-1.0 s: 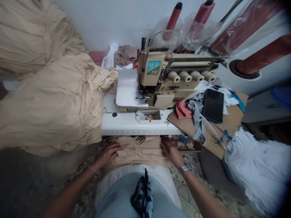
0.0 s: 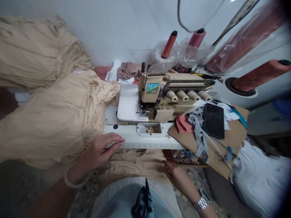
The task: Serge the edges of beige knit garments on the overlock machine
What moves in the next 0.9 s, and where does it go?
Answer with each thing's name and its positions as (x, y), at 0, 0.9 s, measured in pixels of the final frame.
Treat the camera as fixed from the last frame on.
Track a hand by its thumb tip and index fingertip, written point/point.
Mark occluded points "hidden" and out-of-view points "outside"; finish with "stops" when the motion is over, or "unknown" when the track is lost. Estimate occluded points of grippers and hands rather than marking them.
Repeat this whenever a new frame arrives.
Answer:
left hand: (119, 145)/(124, 144) (132, 122)/(118, 107)
right hand: (163, 168)/(161, 168) (141, 123)/(143, 130)

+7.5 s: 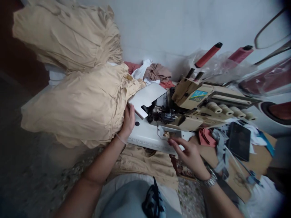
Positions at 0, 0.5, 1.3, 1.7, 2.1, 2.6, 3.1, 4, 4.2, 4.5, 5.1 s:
silver overlock cloth plate cover: (145, 98) (145, 98) (145, 98) (145, 98) (145, 98) (145, 98) (145, 98) (152, 99) (157, 104) (157, 104) (159, 104)
left hand: (132, 105)/(130, 100) (147, 115)/(149, 114) (151, 108)/(150, 115) (150, 109)/(149, 116) (151, 111)/(151, 116) (151, 115)/(151, 116) (150, 111)/(150, 116) (145, 134)/(146, 134) (151, 131)/(140, 114) (161, 124)/(143, 109) (130, 117)/(132, 114)
right hand: (171, 141)/(168, 142) (151, 128)/(151, 132) (149, 119)/(150, 127) (149, 119)/(151, 127) (149, 120)/(150, 127) (149, 123)/(150, 129) (149, 128)/(149, 131) (150, 123)/(145, 113) (170, 130)/(166, 122) (175, 131)/(174, 128) (173, 144)/(171, 146)

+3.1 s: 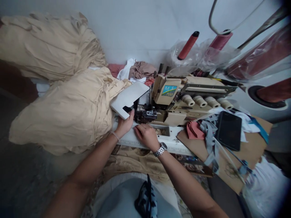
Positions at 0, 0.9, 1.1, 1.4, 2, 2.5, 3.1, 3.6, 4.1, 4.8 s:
beige knit garment: hidden hidden hidden hidden hidden (82, 106) (90, 109) (196, 170) (152, 155) (150, 131)
silver overlock cloth plate cover: (129, 98) (131, 99) (138, 103) (139, 103) (144, 89) stops
left hand: (133, 111)/(136, 115) (128, 135)/(130, 134) (136, 131)/(123, 115) (145, 122)/(125, 110) (106, 120)/(110, 117) unknown
right hand: (135, 128)/(136, 131) (130, 124)/(125, 114) (152, 128)/(145, 120) (157, 129)/(157, 125) (156, 142)/(155, 143) (146, 156)/(144, 158) (136, 147)/(134, 140) (236, 152)/(225, 167) (183, 149)/(186, 156) (174, 115)/(176, 122)

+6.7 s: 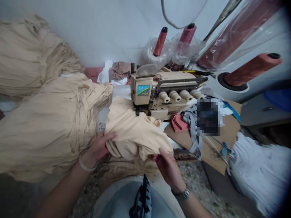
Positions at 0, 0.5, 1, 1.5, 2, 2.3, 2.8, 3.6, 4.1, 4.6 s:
beige knit garment: (134, 132) (136, 141) (137, 141) (136, 132) (137, 135) (143, 134) (144, 131) (140, 135) (140, 132) (137, 145)
left hand: (121, 134)/(123, 131) (131, 143)/(135, 144) (119, 134)/(117, 136) (116, 119)/(109, 110) (121, 121)/(130, 117) (129, 129)/(135, 121) (128, 119)/(134, 113) (134, 141)/(131, 131) (140, 146)/(139, 136) (127, 150)/(126, 147)
right hand: (160, 147)/(156, 153) (165, 142)/(154, 139) (163, 153)/(158, 149) (158, 123)/(155, 121) (139, 130)/(136, 125) (150, 117)/(149, 119) (149, 124)/(146, 117) (151, 129)/(148, 123) (153, 135)/(148, 129) (158, 167)/(151, 163)

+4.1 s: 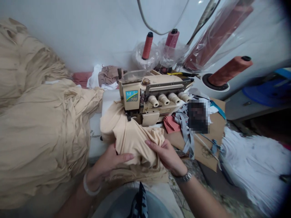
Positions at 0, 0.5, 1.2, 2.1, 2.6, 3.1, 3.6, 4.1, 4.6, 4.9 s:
beige knit garment: (133, 138) (130, 152) (127, 138) (136, 139) (136, 137) (129, 143) (130, 141) (132, 143) (130, 145) (128, 140)
left hand: (133, 154)/(132, 143) (120, 160)/(119, 155) (110, 124)/(101, 113) (119, 135)/(126, 127) (120, 136)/(124, 131) (118, 147)/(113, 138) (133, 153)/(130, 141) (133, 164)/(137, 152) (127, 162)/(130, 154) unknown
right hand: (145, 141)/(141, 134) (152, 174)/(146, 170) (147, 128)/(146, 126) (141, 119)/(138, 118) (147, 135)/(142, 130) (142, 139)/(138, 132) (144, 140)/(140, 129) (146, 155)/(142, 147) (146, 162)/(141, 159) (149, 154)/(142, 152)

